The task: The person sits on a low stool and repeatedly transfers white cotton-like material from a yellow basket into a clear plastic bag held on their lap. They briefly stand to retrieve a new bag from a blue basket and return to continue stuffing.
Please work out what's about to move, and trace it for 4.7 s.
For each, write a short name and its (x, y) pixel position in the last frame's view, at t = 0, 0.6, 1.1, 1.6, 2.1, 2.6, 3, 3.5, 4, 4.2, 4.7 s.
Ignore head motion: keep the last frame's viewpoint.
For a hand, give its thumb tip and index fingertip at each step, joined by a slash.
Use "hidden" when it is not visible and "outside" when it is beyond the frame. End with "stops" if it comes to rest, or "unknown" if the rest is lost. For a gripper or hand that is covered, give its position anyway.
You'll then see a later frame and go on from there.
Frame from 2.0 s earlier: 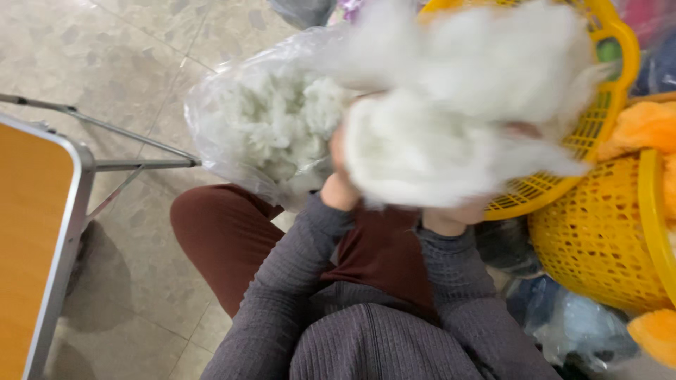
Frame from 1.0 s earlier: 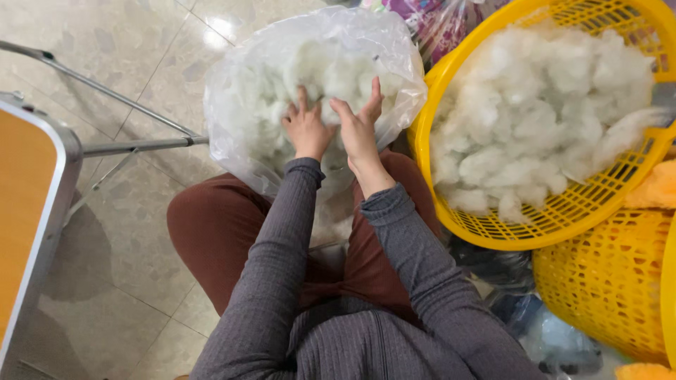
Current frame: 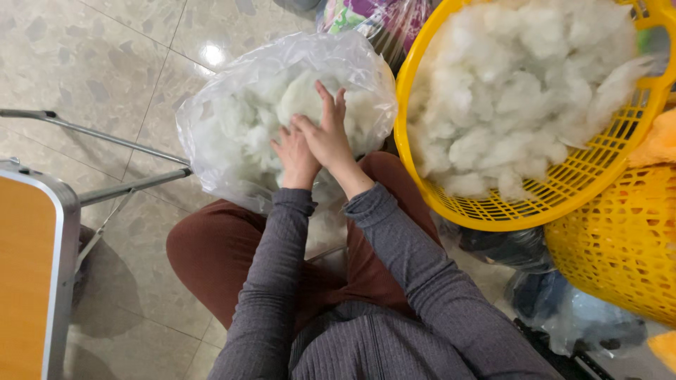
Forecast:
clump of white stuffing: hidden hidden hidden (469, 74) (519, 146) (511, 184) (415, 105) (274, 114) hidden hidden hidden
left hand: (326, 146)/(306, 122) (330, 148)/(315, 120) (413, 152)/(388, 120) (478, 141)/(479, 104) (491, 186)/(527, 127) (496, 186)/(508, 159) (391, 138)/(382, 116) (294, 136)/(284, 123) (339, 99)/(321, 74) (343, 78)/(312, 44) (322, 101)/(306, 78)
right hand: (297, 119)/(320, 84) (285, 130)/(290, 101) (453, 123)/(532, 81) (449, 114)/(458, 99) (504, 178)/(508, 167) (530, 206)/(563, 192) (489, 233)/(531, 190) (310, 119)/(320, 99) (338, 93)/(372, 65) (337, 91)/(368, 61) (332, 98)/(350, 80)

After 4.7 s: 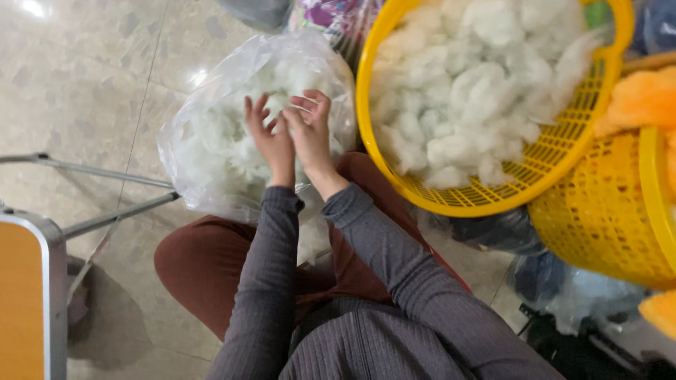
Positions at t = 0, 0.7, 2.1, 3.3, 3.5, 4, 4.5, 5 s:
clump of white stuffing: hidden (481, 114) (552, 142) (254, 128) hidden hidden hidden hidden
left hand: (284, 114)/(265, 94) (447, 149)/(451, 115) (477, 217)/(473, 136) (262, 153)/(233, 132) (271, 148)/(275, 117) (271, 157)/(275, 152) (288, 154)/(289, 155) (276, 143)/(267, 121)
right hand: (288, 110)/(304, 91) (449, 149)/(509, 90) (527, 157)/(574, 143) (281, 157)/(268, 130) (292, 156)/(281, 144) (287, 125)/(285, 81) (275, 136)/(269, 97) (272, 158)/(263, 141)

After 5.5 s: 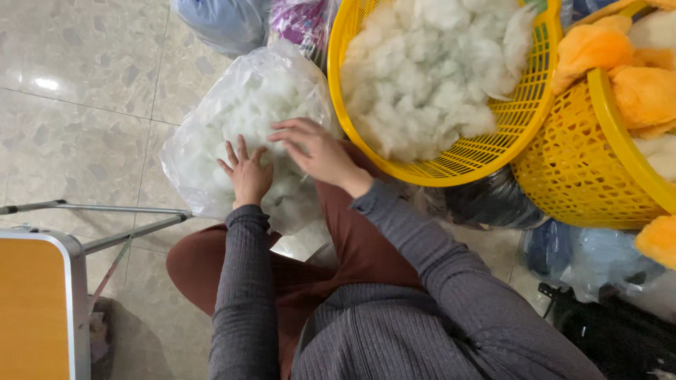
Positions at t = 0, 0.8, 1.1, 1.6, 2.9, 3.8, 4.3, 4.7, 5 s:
clump of white stuffing: hidden hidden (412, 88) (404, 103) (370, 74) (230, 126) hidden hidden hidden
left hand: (269, 167)/(264, 151) (370, 104)/(369, 84) (400, 105)/(399, 85) (391, 112)/(389, 88) (382, 114)/(351, 89) (251, 147)/(231, 131) (231, 106)/(197, 121) (241, 131)/(223, 123) (247, 148)/(230, 139)
right hand: (288, 146)/(275, 140) (380, 134)/(406, 90) (381, 124)/(389, 93) (395, 127)/(395, 113) (431, 124)/(449, 77) (259, 124)/(263, 99) (256, 144)/(257, 118) (254, 139)/(251, 118) (254, 134)/(248, 118)

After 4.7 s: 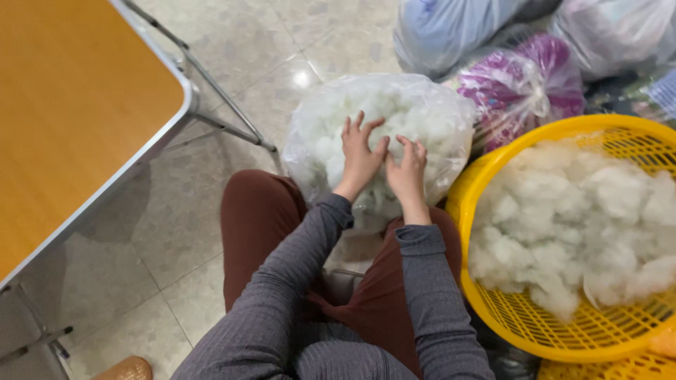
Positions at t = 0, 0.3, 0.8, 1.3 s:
left hand: (387, 140)/(381, 121) (382, 158)/(378, 141) (451, 203)/(460, 185) (479, 292)/(500, 288)
right hand: (386, 152)/(400, 136) (400, 156)/(409, 140) (482, 235)/(497, 225) (493, 327)/(515, 326)

